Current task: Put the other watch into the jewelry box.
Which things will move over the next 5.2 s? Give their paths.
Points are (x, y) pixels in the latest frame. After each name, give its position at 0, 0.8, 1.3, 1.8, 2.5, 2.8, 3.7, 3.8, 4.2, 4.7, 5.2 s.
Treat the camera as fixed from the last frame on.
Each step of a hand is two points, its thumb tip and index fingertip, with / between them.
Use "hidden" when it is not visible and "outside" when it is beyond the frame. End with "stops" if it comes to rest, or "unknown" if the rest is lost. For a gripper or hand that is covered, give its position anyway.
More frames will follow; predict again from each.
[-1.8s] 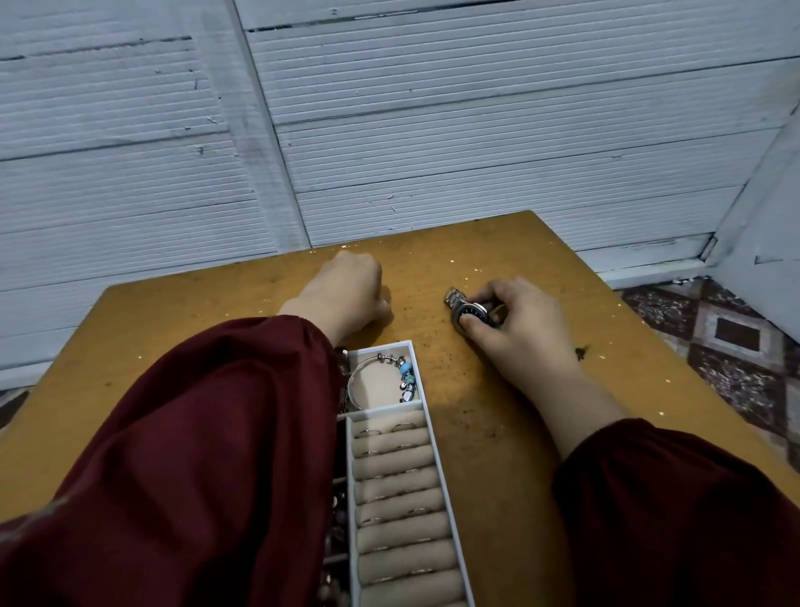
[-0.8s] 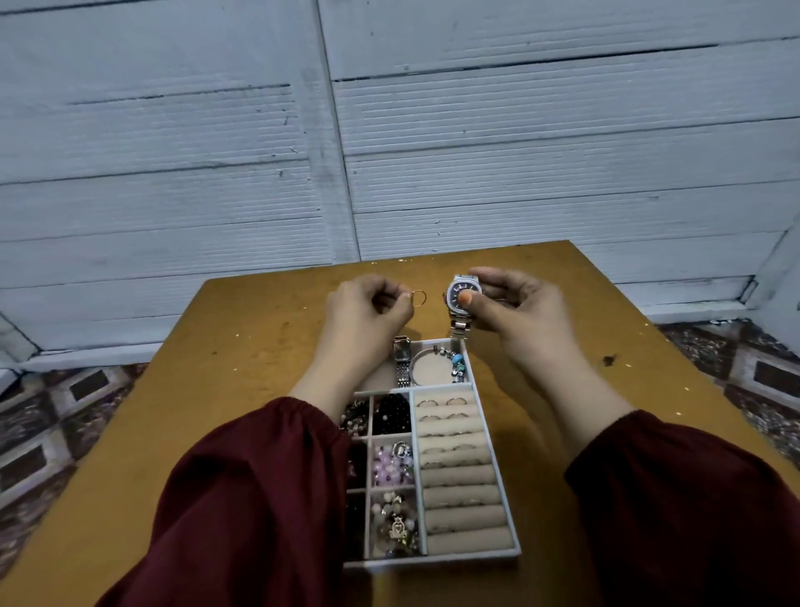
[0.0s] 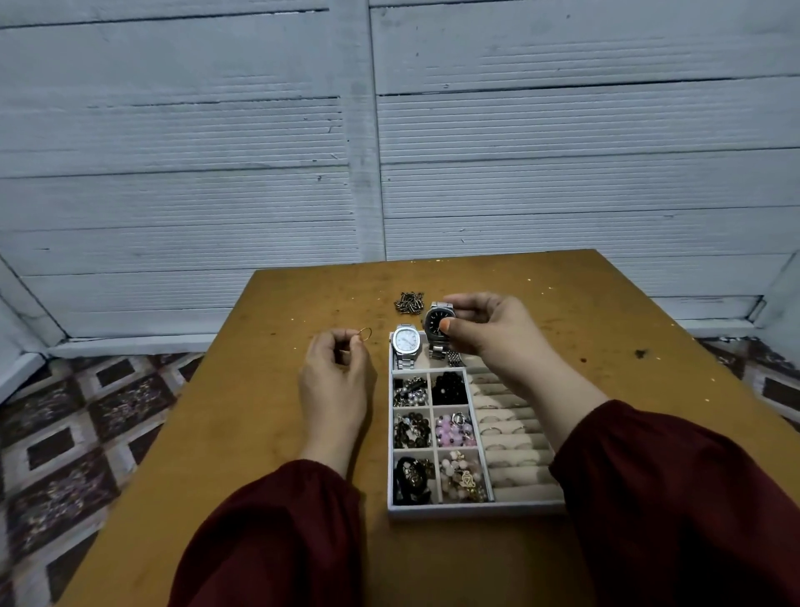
silver watch with dark dial: (440, 323) (438, 322) (433, 331) (429, 341) (435, 336) (426, 344) stops
right hand: (442, 329)/(440, 305) (442, 324)/(440, 312) (433, 330)/(426, 317) (433, 345)/(425, 323) (439, 328)/(432, 318) (430, 340)/(425, 325) (441, 351)/(433, 333) (442, 348)/(431, 330) (438, 344)/(436, 328) (433, 349)/(433, 321) (481, 313)/(461, 307)

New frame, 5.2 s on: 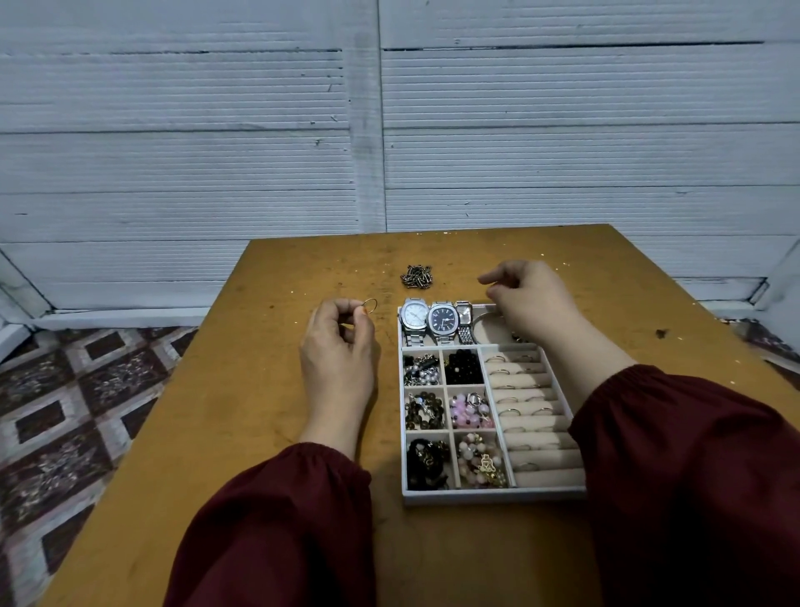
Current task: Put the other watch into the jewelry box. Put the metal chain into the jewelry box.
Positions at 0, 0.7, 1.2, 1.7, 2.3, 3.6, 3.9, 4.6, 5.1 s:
thin metal ring: (370, 304) (426, 327) (538, 421) (564, 461) (558, 463) stops
left hand: (358, 309)/(362, 310) (415, 331)/(422, 331) (520, 412)/(531, 416) (564, 448)/(552, 450) (555, 433)/(537, 443) (550, 413)/(538, 432) (553, 382)/(554, 391) (464, 260)/(472, 262) (410, 265)/(416, 261)
right hand: (497, 288)/(476, 281) (581, 358)/(571, 331) (589, 444)/(590, 387) (593, 448)/(593, 391) (592, 449)/(595, 391) (595, 448)/(595, 392) (595, 431)/(590, 392) (538, 312)/(535, 294) (533, 306)/(531, 284)

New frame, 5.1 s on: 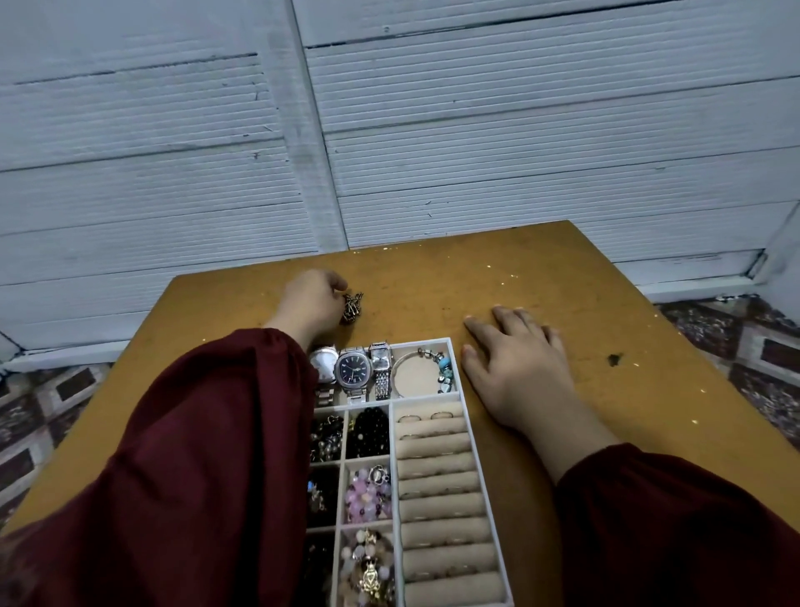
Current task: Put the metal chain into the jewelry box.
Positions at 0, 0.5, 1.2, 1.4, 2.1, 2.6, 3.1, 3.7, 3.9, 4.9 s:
metal link chain: (351, 307) (353, 313) (347, 294) (351, 277) (367, 242) (374, 218) (402, 269) (426, 341) (417, 355) (428, 375)
left hand: (333, 296)/(344, 289) (346, 302)/(339, 301) (330, 231)/(335, 240) (329, 212)/(335, 226) (331, 163)/(347, 177) (337, 118)/(357, 136) (361, 152)/(383, 166) (392, 255)/(410, 270) (386, 281)/(400, 291) (413, 352)/(411, 349)
right hand: (464, 339)/(467, 308) (464, 341)/(467, 309) (464, 342)/(467, 311) (464, 341)/(466, 311) (466, 342)/(468, 315) (472, 376)/(473, 340) (484, 423)/(488, 371) stops

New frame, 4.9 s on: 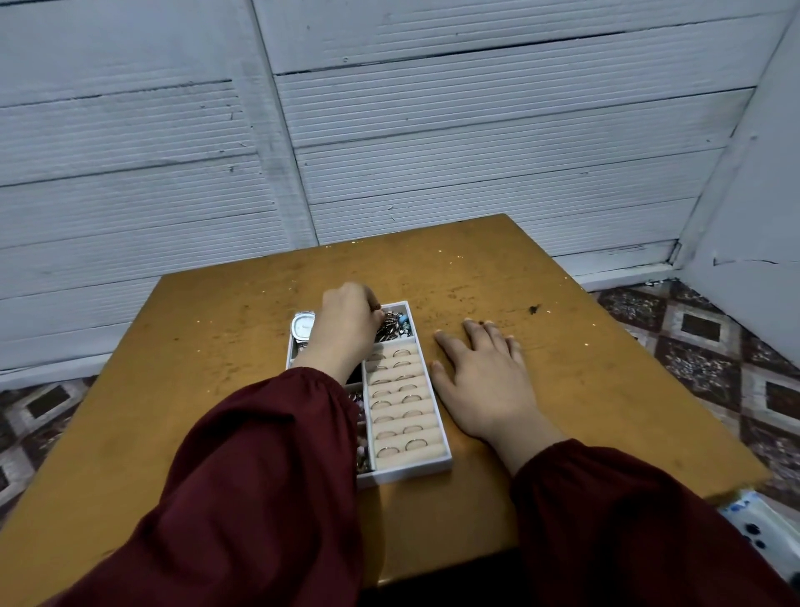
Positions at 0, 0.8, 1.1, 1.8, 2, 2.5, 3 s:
silver watch with dark dial: (332, 328) (332, 328) (332, 328) (328, 328) (328, 322) (331, 275) (332, 247)
metal link chain: (390, 327) (385, 328) (385, 328) (376, 331) (373, 322) (369, 273) (367, 246)
white jewelry box: (366, 390) (366, 390) (366, 390) (362, 394) (361, 384) (358, 321) (355, 287)
left hand: (377, 311)/(376, 310) (363, 308)/(381, 305) (317, 318)/(323, 295) (270, 377)/(284, 370) (268, 366)/(279, 354) (285, 300)/(292, 298) (296, 265)/(295, 265)
right hand: (433, 355)/(436, 324) (433, 355)/(436, 323) (440, 353)/(440, 316) (394, 366)/(407, 331) (391, 354)/(400, 327) (379, 289)/(389, 275) (384, 262)/(391, 248)

